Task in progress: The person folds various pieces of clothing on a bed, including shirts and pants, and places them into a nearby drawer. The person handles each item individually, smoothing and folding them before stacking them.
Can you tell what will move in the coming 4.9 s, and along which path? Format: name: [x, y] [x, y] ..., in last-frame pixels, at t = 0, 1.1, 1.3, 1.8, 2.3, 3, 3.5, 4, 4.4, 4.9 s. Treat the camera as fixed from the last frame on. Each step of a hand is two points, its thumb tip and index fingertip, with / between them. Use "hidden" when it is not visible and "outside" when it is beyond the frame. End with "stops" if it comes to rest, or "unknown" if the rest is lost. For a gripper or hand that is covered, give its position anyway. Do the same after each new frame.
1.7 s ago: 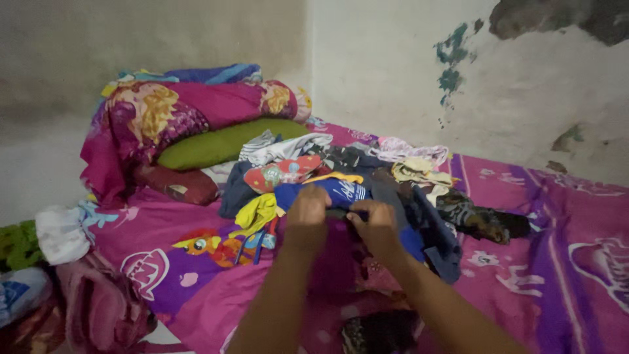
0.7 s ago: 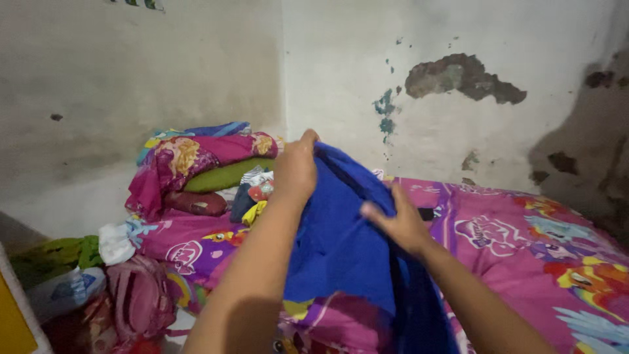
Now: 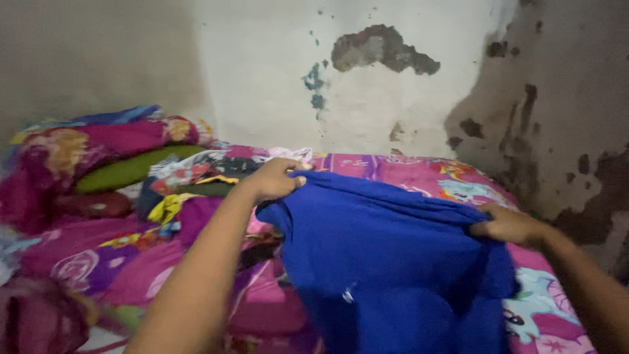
blue long-sleeved shirt: [388, 261] [410, 294] [414, 295] [411, 269] [417, 279] [404, 273] [403, 270] [406, 252] [404, 259] [404, 292]
left hand: [304, 183]/[309, 170] [342, 260]/[326, 248] [337, 238]/[340, 228] [389, 250]/[377, 228] [378, 324]/[367, 282] [326, 302]/[327, 297] [305, 249]/[301, 244] [351, 263]/[325, 251] [302, 250]/[303, 240] [306, 273]/[307, 274]
right hand: [472, 235]/[469, 230] [501, 304]/[501, 283] [501, 282]/[496, 272] [445, 263]/[452, 249] [476, 347]/[475, 307] [518, 348]/[517, 333] [539, 305]/[532, 306] [516, 281]/[524, 296] [531, 278]/[547, 286] [549, 322]/[541, 296]

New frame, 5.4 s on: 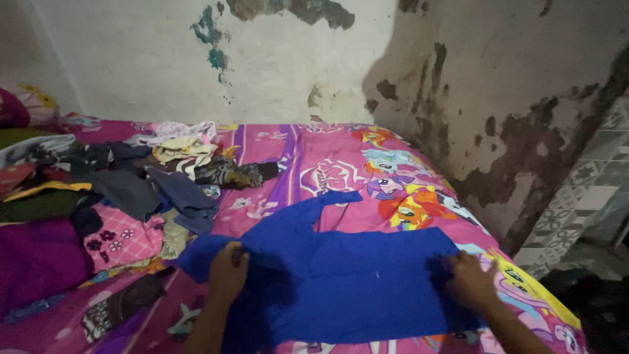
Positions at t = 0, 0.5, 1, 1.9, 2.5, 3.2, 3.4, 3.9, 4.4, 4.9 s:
blue long-sleeved shirt: [349, 283] [368, 283] [344, 288] [345, 286] [347, 284] [347, 290] [348, 293] [354, 291] [365, 300] [356, 303]
left hand: [246, 255]/[238, 246] [297, 294]/[298, 279] [274, 305]/[262, 274] [238, 299]/[252, 287] [318, 313]/[305, 277] [270, 241]/[253, 227] [264, 246]/[253, 230] [251, 291]/[245, 275] [269, 277]/[260, 272] [259, 281]/[253, 280]
right hand: [450, 283]/[447, 260] [270, 261]/[283, 232] [393, 260]/[384, 255] [424, 268]/[421, 259] [377, 303]/[370, 280] [391, 253]/[387, 231] [404, 253]/[397, 238] [457, 292]/[445, 277] [280, 268]/[271, 262] [395, 264]/[399, 249]

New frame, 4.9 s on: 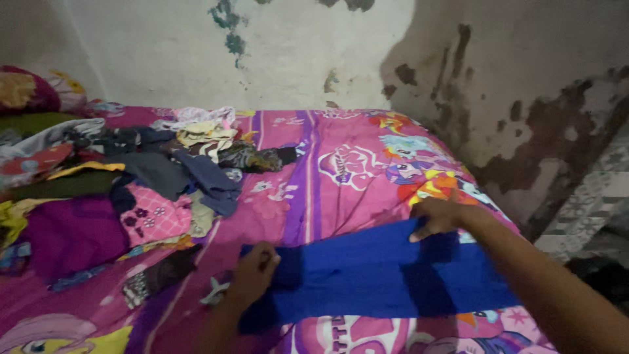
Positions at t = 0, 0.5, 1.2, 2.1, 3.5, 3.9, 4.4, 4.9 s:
blue long-sleeved shirt: [374, 278] [379, 277] [340, 279] [310, 274] [280, 274] [283, 277] [307, 236] [309, 266]
left hand: [277, 256]/[271, 255] [303, 248]/[303, 239] [400, 245]/[416, 258] [370, 277]/[360, 262] [301, 286]/[298, 275] [271, 299]/[297, 281] [267, 269]/[260, 253] [283, 285]/[265, 284]
right hand: [413, 241]/[417, 226] [448, 261]/[478, 245] [415, 274]/[413, 261] [370, 249]/[372, 245] [320, 247]/[325, 241] [300, 263]/[298, 274] [312, 273]/[301, 236] [312, 280]/[307, 267]

